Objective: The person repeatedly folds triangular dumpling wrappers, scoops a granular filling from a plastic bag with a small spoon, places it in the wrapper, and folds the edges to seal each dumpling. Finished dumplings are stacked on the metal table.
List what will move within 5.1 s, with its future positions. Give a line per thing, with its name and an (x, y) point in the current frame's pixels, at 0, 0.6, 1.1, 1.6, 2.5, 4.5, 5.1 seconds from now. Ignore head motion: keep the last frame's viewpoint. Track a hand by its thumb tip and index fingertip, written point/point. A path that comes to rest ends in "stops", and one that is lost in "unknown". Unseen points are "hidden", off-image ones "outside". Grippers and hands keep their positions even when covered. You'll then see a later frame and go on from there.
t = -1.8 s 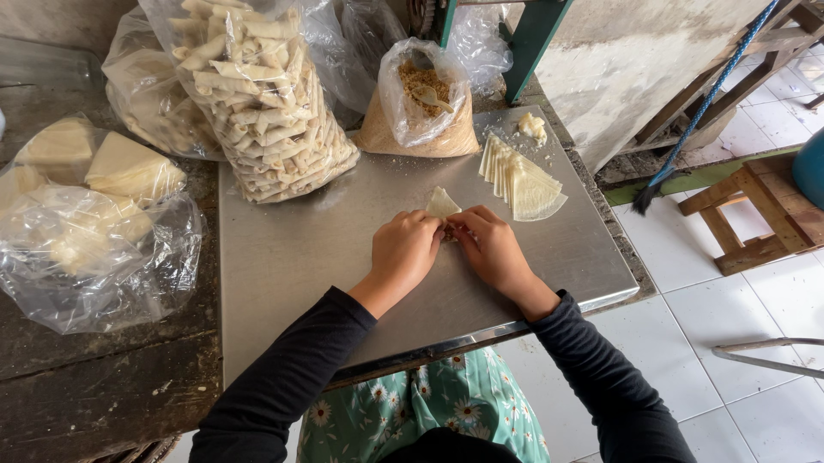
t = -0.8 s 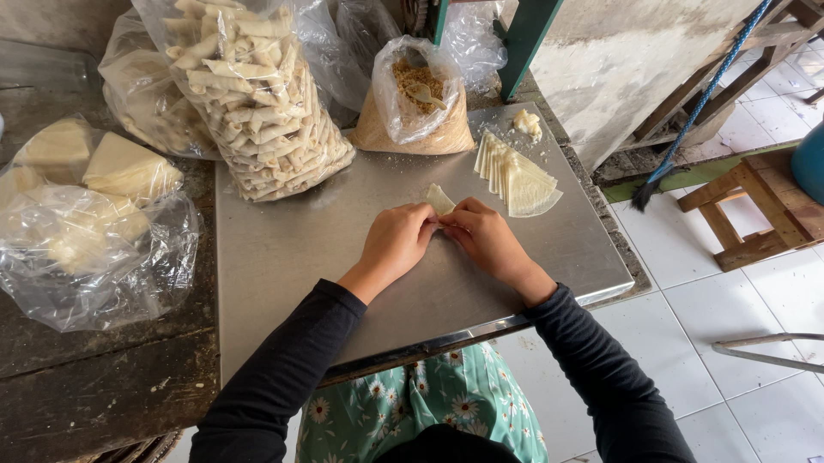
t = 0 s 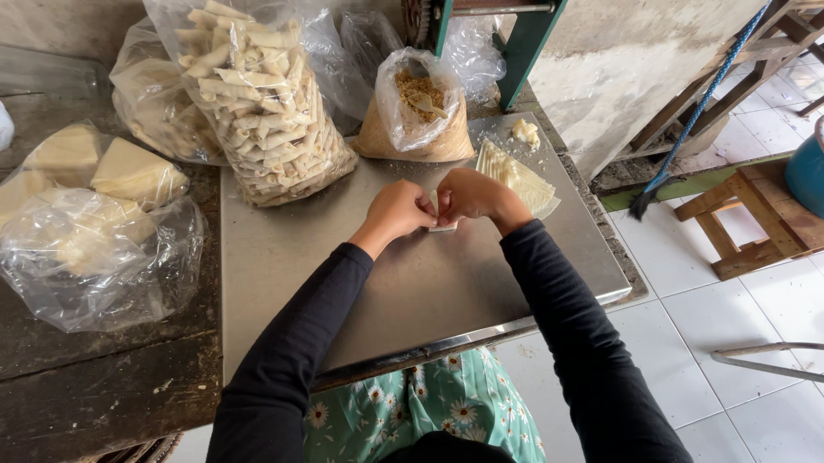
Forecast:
triangular dumpling wrapper: (442, 221) (433, 202) (435, 208) (433, 206) (436, 217) hidden hidden
left hand: (433, 221)/(427, 217) (429, 223)/(428, 225) (434, 211)/(431, 216) (429, 203)/(421, 202) (427, 211)/(419, 206) (371, 29)/outside (515, 205)/(518, 193)
right hand: (445, 224)/(448, 213) (446, 221)/(444, 214) (443, 209)/(446, 205) (439, 206)/(446, 203) (442, 209)/(451, 203) (552, 164)/(559, 154) (529, 215)/(529, 205)

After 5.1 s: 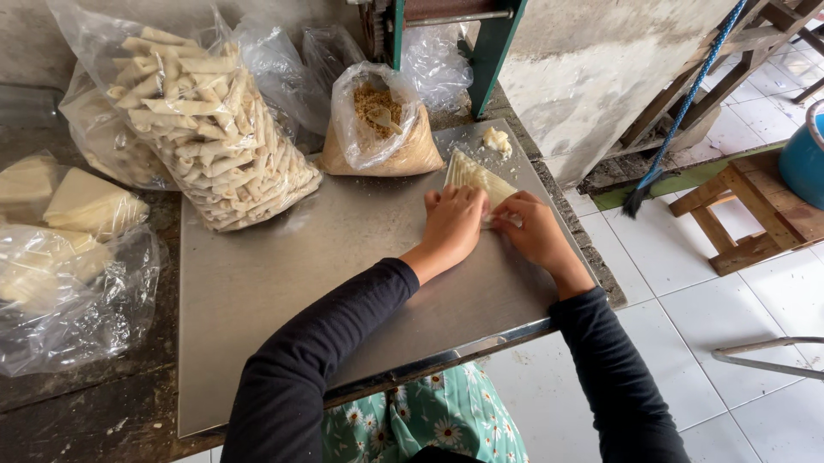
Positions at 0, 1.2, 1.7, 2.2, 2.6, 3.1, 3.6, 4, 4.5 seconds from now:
triangular dumpling wrapper: (498, 195) (408, 229) (403, 232) stops
small cream plastic spoon: (389, 116) (389, 116) (376, 91) (389, 89) (420, 98) (433, 223) (412, 238) (428, 236) (350, 112)
left hand: (479, 214)/(481, 202) (380, 238)/(378, 214) (379, 239)/(375, 224) (378, 241)/(373, 225) (376, 240)/(373, 225) (378, 240)/(375, 226) (377, 241)/(374, 224) (377, 240)/(374, 225) (384, 240)/(381, 223)
right hand: (495, 224)/(495, 213) (380, 93)/(388, 90) (372, 68)/(373, 66) (423, 66)/(411, 70) (471, 79)/(456, 82) (468, 207)/(457, 208) (441, 245)/(431, 241) (466, 247)/(457, 245) (393, 106)/(390, 88)

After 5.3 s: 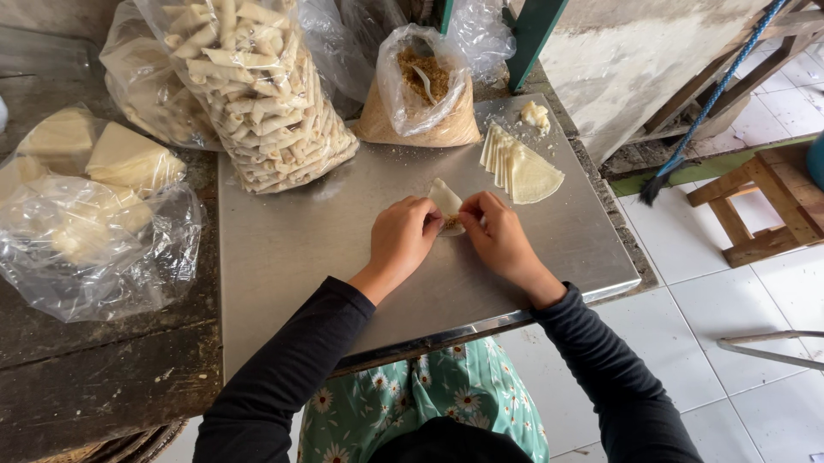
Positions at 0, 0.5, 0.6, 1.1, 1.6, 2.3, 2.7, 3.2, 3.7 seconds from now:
triangular dumpling wrapper: (447, 208) (444, 206) (444, 205) (443, 201) (441, 209) (442, 206) (437, 200) (439, 209) (435, 191)
left hand: (440, 221)/(435, 219) (444, 235)/(437, 225) (442, 236)/(437, 225) (437, 219)/(434, 217) (434, 206)/(433, 211) (443, 208)/(433, 207) (437, 203)/(424, 205) (437, 207)/(431, 207) (427, 170)/(416, 165)
right hand: (462, 217)/(466, 211) (462, 221)/(460, 203) (463, 218)/(462, 201) (447, 232)/(444, 218) (446, 209)/(447, 207) (449, 206)/(455, 201) (443, 205)/(452, 201) (449, 208)/(450, 204) (438, 169)/(450, 161)

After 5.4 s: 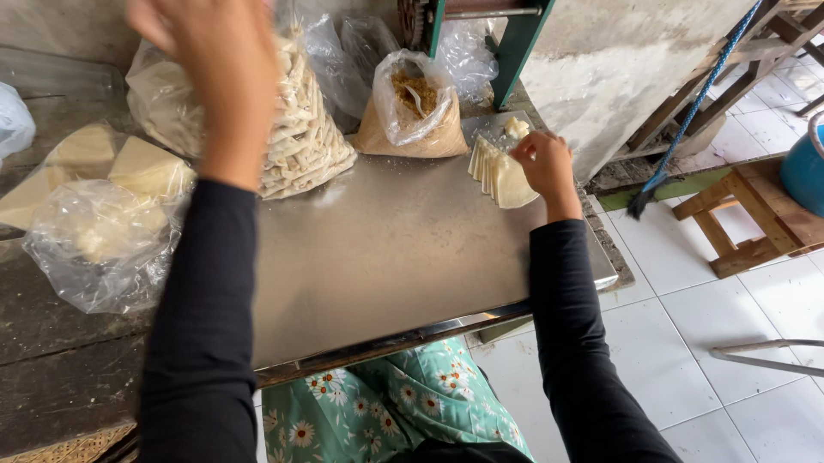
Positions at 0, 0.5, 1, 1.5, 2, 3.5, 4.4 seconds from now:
triangular dumpling wrapper: (515, 186) (523, 193) (537, 154) (431, 176) (436, 183) (433, 196) (431, 195)
small cream plastic spoon: (413, 98) (413, 98) (413, 98) (413, 98) (413, 98) (445, 86) (458, 196)
right hand: (513, 156)/(521, 154) (516, 225)/(516, 204) (546, 148)/(550, 146) (439, 201)/(438, 196) (427, 104)/(437, 88) (452, 57)/(450, 61) (495, 176)/(486, 177)

